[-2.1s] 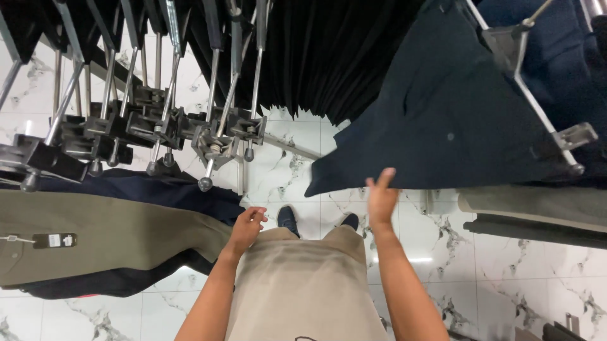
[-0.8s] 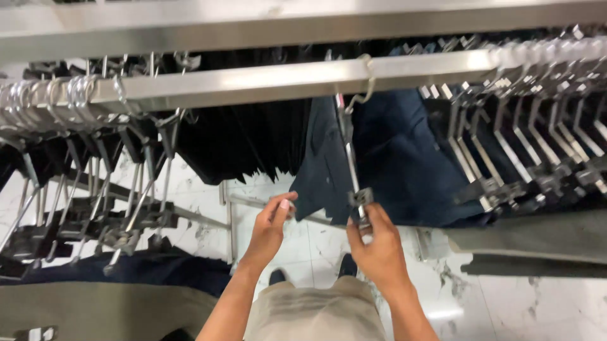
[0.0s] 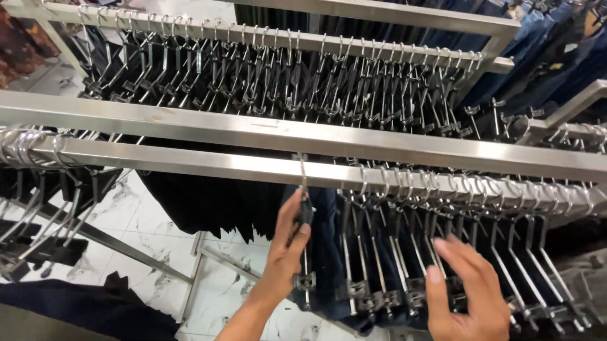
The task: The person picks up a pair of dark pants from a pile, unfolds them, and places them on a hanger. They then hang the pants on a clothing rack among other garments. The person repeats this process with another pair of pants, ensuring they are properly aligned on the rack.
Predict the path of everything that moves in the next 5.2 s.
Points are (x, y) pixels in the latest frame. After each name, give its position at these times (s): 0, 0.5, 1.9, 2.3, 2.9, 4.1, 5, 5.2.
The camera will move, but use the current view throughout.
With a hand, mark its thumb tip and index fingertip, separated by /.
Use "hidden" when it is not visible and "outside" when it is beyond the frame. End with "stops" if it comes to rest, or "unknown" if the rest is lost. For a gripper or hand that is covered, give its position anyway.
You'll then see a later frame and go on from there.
navy pants: (313, 246) (341, 270) (296, 253) stops
metal clip hanger: (304, 218) (338, 225) (330, 222) stops
metal clip hanger: (98, 188) (98, 188) (98, 188) (98, 188) (115, 187) (216, 209) (301, 211) (302, 211)
left hand: (306, 227)/(304, 192) (349, 233)/(345, 195) (230, 273)/(238, 261) (75, 276)/(93, 256) (57, 269)/(87, 246) (160, 322)/(169, 324) (241, 337)/(246, 338) outside
right hand: (431, 268)/(432, 245) (402, 251)/(406, 228) unknown

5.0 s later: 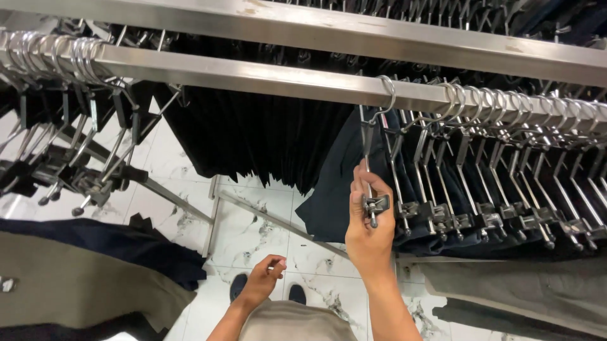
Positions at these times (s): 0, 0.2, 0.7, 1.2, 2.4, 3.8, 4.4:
olive green pants: (85, 282) (85, 282) (85, 282) (85, 282) (85, 282) (63, 273) (47, 310)
left hand: (283, 263)/(286, 264) (265, 272)/(268, 272) outside outside outside outside outside
right hand: (357, 196)/(360, 177) (346, 208)/(382, 175) (316, 280)/(317, 276) (292, 284)/(299, 286) outside outside outside

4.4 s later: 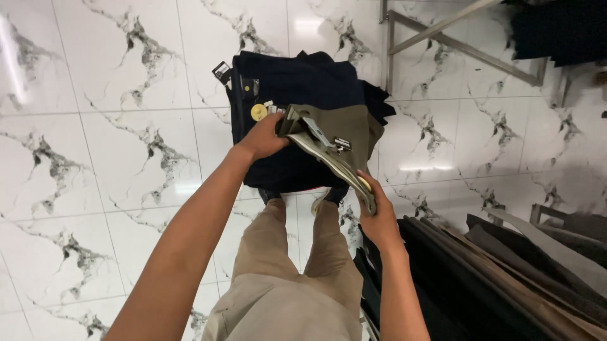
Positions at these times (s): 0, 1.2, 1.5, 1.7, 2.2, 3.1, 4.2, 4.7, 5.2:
olive green pants: (337, 147) (491, 245) (520, 268) (537, 272) (557, 257) (606, 202) outside outside outside
left hand: (295, 139)/(291, 119) (539, 266)/(551, 256) outside outside outside outside outside outside outside
right hand: (361, 198)/(357, 168) outside outside outside outside outside outside outside outside

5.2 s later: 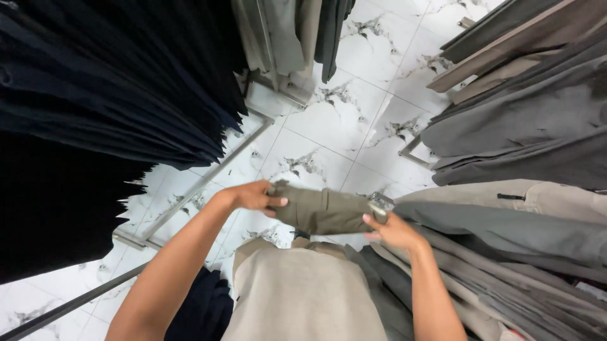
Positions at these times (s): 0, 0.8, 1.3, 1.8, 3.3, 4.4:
olive green pants: (324, 210) (301, 144) (300, 192) (301, 103) (295, 231) (293, 226)
left hand: (287, 202)/(287, 195) (264, 199)/(264, 190) (271, 168)/(271, 152) (257, 165)/(261, 138) (262, 226)/(255, 216) (259, 214)/(256, 202)
right hand: (369, 217)/(374, 214) (337, 212)/(349, 211) (351, 175)/(355, 172) (349, 183)/(354, 173) (329, 228)/(343, 229) (330, 220)/(339, 219)

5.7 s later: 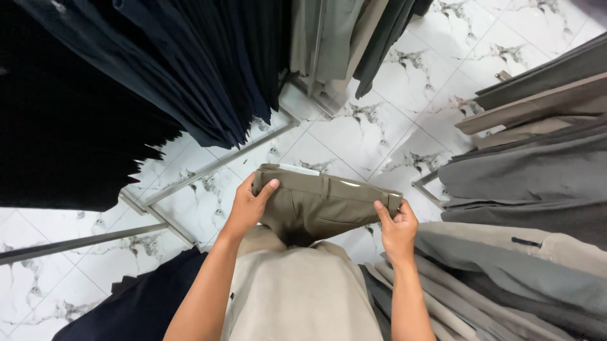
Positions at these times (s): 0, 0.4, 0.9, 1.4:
olive green pants: (321, 207) (322, 197) (278, 179) (200, 203)
left hand: (277, 178)/(275, 179) (272, 183)/(273, 170) (209, 185)/(217, 179) (127, 248)/(144, 234)
right hand: (379, 203)/(383, 200) (399, 185)/(403, 181) (357, 169)/(365, 170) (273, 148)/(266, 140)

